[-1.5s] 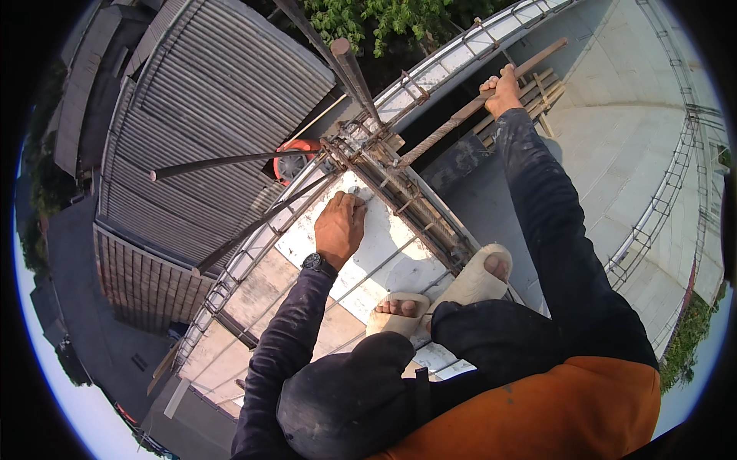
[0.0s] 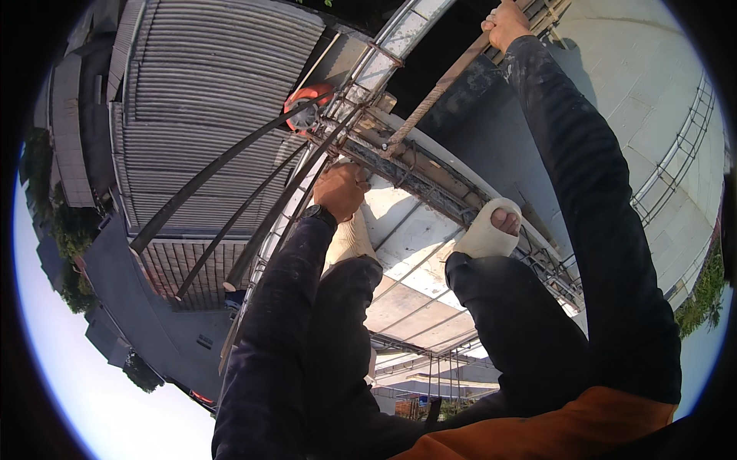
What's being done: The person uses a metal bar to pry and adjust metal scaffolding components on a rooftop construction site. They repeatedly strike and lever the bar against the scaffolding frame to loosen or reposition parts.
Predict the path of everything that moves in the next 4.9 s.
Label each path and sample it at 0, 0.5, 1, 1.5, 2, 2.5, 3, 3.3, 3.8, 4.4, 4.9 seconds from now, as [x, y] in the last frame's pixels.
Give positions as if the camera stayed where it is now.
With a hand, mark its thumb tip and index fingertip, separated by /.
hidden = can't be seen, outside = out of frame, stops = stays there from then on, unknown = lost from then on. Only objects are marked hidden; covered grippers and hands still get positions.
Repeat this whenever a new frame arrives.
rusty metal pry bar: [457, 69] [488, 65] [474, 71] [479, 66] [476, 62] [471, 63] [466, 63] [462, 52] [447, 74] hidden outside
left hand: [373, 180]/[365, 174] [385, 179]/[378, 173] [342, 228]/[340, 207] [199, 279]/[203, 256] [288, 376]/[199, 222] [287, 325]/[209, 237] [279, 308]/[235, 260] [290, 302]/[247, 253] [297, 297]/[255, 235] unknown
right hand: [500, 22]/[509, 33] outside outside outside outside outside outside outside outside outside/[466, 33] [371, 305]/[412, 225]

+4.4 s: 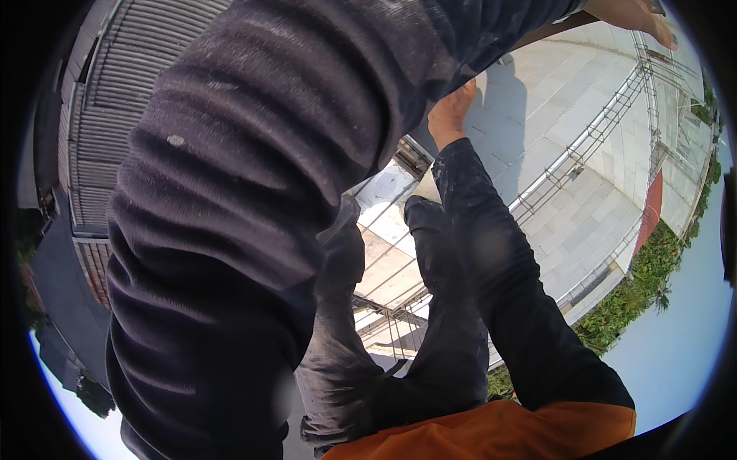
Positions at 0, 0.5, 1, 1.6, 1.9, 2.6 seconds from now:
rusty metal pry bar: [530, 38] [481, 167] [347, 274] [312, 249] [319, 252] [452, 189]
left hand: [629, 61]/[597, 22] [616, 266]/[603, 243] [375, 398]/[353, 394] [274, 354]/[279, 354] [290, 361]/[293, 358] [346, 374]/[336, 359]
right hand: [444, 55]/[443, 68] [420, 142]/[421, 129] [339, 238]/[347, 233] [294, 262]/[331, 246] [304, 262]/[338, 240] [426, 183]/[432, 190]

